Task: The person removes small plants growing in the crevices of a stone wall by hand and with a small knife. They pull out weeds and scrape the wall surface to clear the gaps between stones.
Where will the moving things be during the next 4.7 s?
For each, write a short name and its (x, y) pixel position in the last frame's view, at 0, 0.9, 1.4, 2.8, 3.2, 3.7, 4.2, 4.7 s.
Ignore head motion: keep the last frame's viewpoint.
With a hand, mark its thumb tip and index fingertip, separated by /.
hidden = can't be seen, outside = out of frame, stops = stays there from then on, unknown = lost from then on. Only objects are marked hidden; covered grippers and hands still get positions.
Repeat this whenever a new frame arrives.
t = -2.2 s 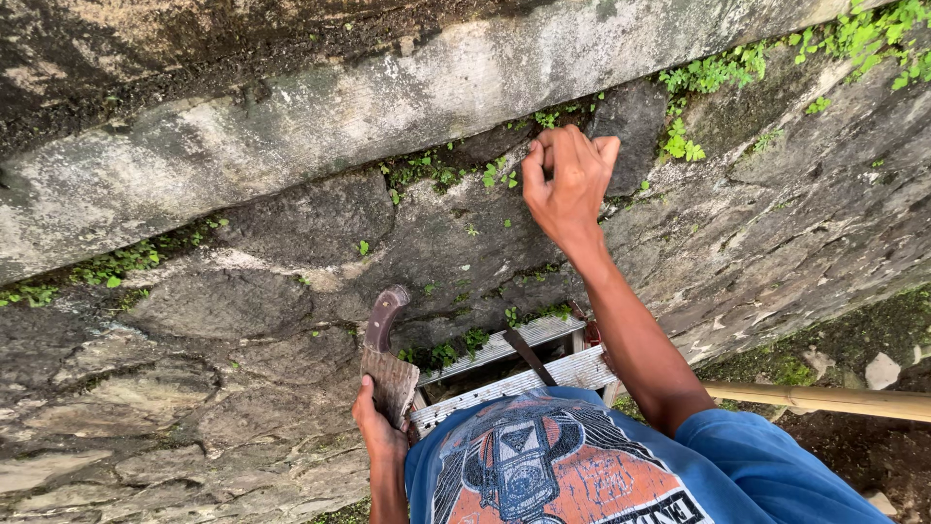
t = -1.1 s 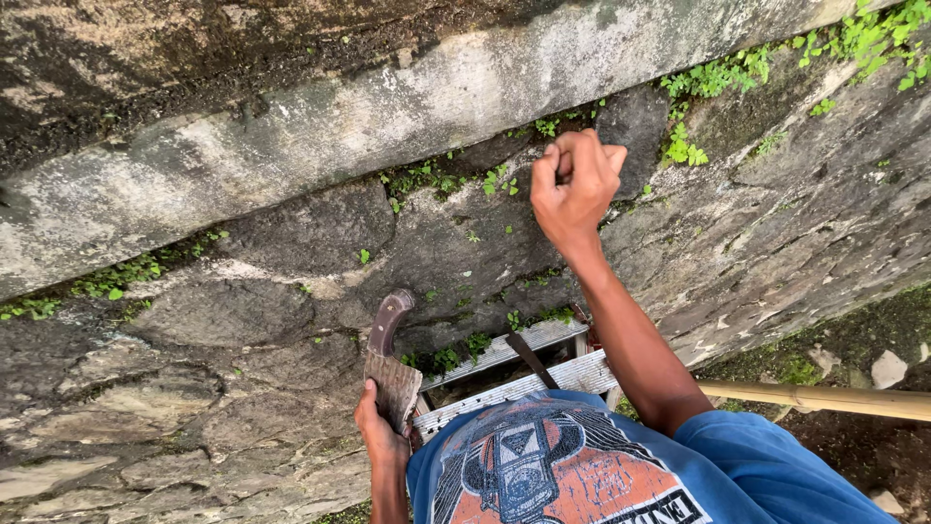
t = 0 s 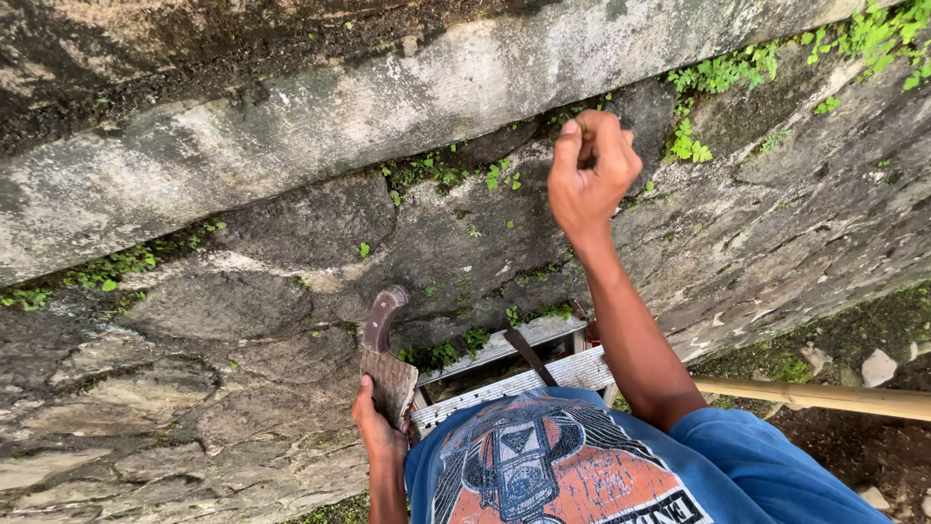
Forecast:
wide cleaver with dark handle: (384, 367) (377, 374) (381, 370) (384, 369) (388, 361) (451, 373) (424, 373) (429, 376)
small narrow knife: (529, 358) (529, 358) (529, 358) (529, 358) (529, 358) (529, 358) (529, 358) (511, 354)
left hand: (363, 378)/(383, 375) (358, 384)/(378, 378) (362, 380)/(380, 379) (364, 383)/(384, 379) (367, 378)/(382, 379) (410, 368)/(392, 386) (392, 368)/(377, 381) (396, 370)/(383, 378)
right hand: (566, 119)/(565, 129) (515, 160)/(521, 173) (517, 168)/(517, 175) (449, 151)/(452, 159) (443, 188)/(450, 193) (484, 310)/(487, 304) (516, 351)/(512, 343) (526, 344)/(505, 347)

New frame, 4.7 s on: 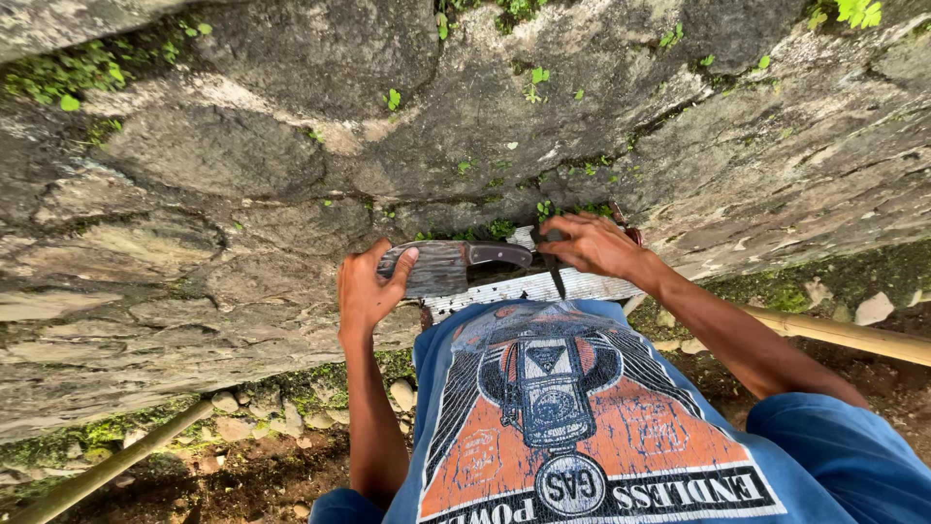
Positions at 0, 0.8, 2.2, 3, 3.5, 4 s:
small narrow knife: (553, 268) (563, 35) (516, 132) (498, 231) (587, 126) (594, 183)
left hand: (414, 252)/(398, 256) (417, 244)/(403, 258) (419, 242)/(401, 236) (414, 172)/(401, 180) (418, 100)/(386, 117) (469, 137)/(462, 149)
right hand: (560, 251)/(537, 250) (556, 109)/(543, 58) (553, 159)/(536, 119) (587, 233)/(529, 209) (632, 180)/(589, 137) (640, 205)/(591, 189)

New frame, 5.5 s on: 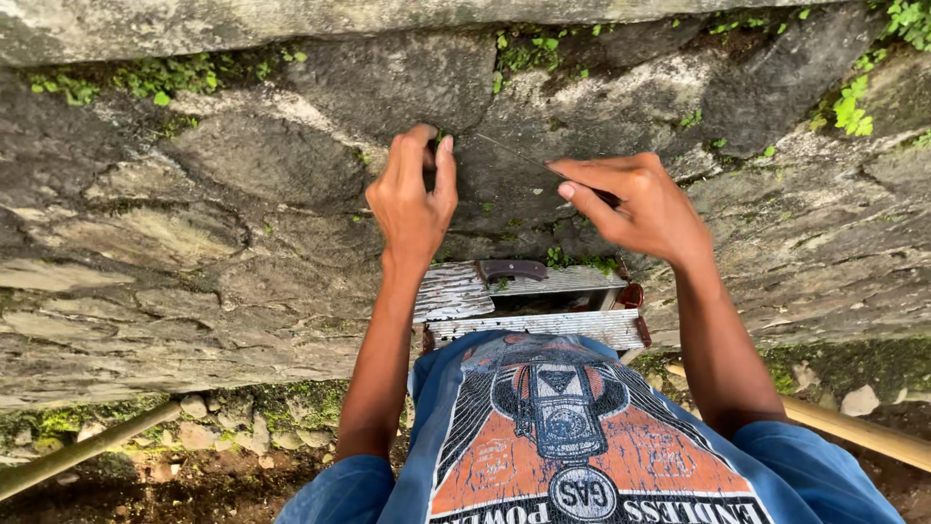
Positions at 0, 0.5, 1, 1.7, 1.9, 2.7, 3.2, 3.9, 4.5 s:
small narrow knife: (550, 167) (522, 172) (509, 163) (538, 154) (533, 169) (513, 162) (475, 153) (409, 138) (243, 146)
left hand: (442, 140)/(429, 136) (431, 168)/(424, 164) (423, 167)/(415, 166) (439, 159)/(417, 152) (426, 158)/(419, 155) (420, 162)/(414, 162) (420, 164)/(412, 164) (361, 194)/(354, 202) (284, 205)/(247, 202)
right hand: (564, 189)/(555, 167) (537, 190)/(528, 171) (527, 180)/(514, 165) (563, 171)/(555, 153) (547, 183)/(537, 166) (525, 174)/(517, 166) (524, 200)/(509, 193) (462, 174)/(423, 130) (286, 151)/(242, 130)

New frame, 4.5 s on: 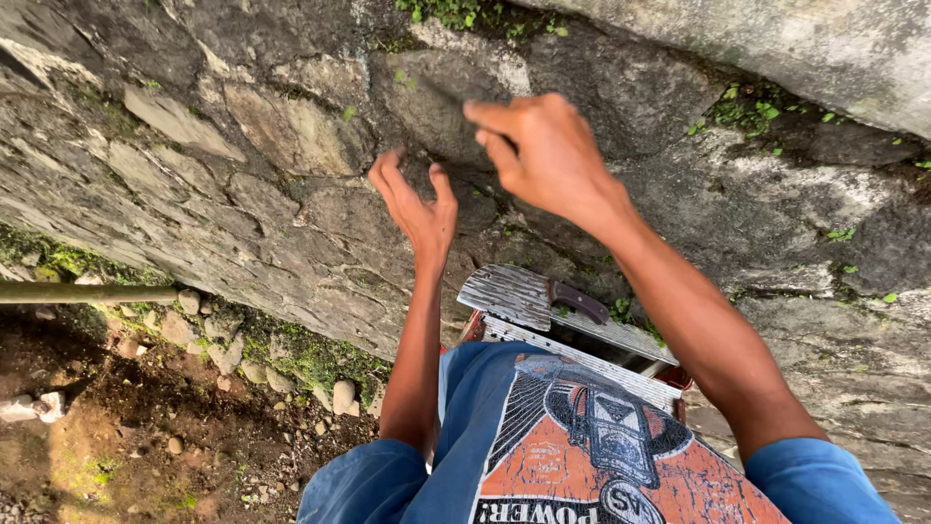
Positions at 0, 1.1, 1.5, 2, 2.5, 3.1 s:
small narrow knife: (460, 106) hidden hidden (455, 89) (502, 161) (526, 228)
left hand: (432, 169)/(401, 153) (477, 168)/(419, 136) (479, 166)/(423, 135) (475, 171)/(423, 139) outside outside
right hand: (494, 126)/(469, 93) (483, 121)/(474, 87) (471, 135)/(458, 107) (475, 133)/(463, 108) (520, 189)/(513, 162) (538, 254)/(529, 227)

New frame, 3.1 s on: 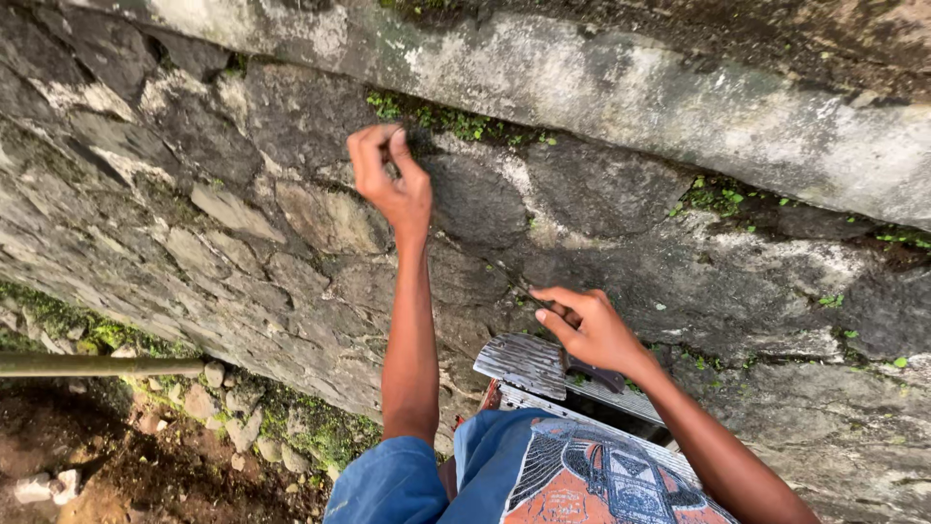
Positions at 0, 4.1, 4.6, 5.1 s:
small narrow knife: (529, 293) (544, 170) (508, 186) (518, 191)
right hand: (541, 314)/(532, 292) (553, 204)/(549, 185) (526, 193)/(519, 179) (536, 202)/(530, 182)

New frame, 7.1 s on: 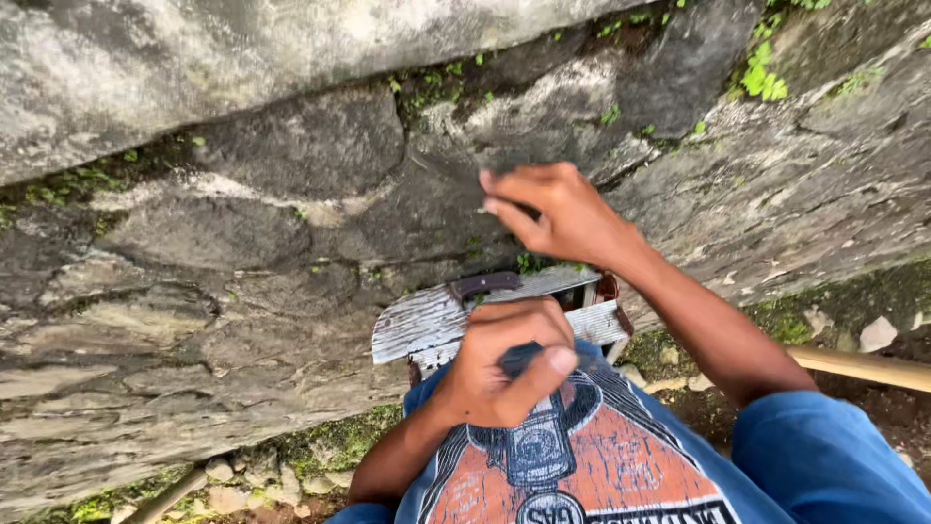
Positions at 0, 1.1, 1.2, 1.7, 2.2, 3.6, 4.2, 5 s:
small narrow knife: (477, 178) (878, 84) (850, 91) (739, 120) (671, 141) (590, 257) (555, 223) hidden
left hand: (571, 345)/(560, 355) (402, 288)/(415, 314) (395, 287)/(408, 313) (357, 287)/(374, 312) (388, 268)/(402, 295) (517, 121)/(538, 71) (532, 127)/(542, 72) (533, 135)/(541, 80)
right hand: (488, 210)/(472, 177) (813, 134)/(812, 116) (847, 103)/(804, 115) (702, 141)/(728, 100) (703, 182)/(683, 150) (581, 280)/(584, 266) (554, 253)/(564, 218) (512, 251)/(518, 220)

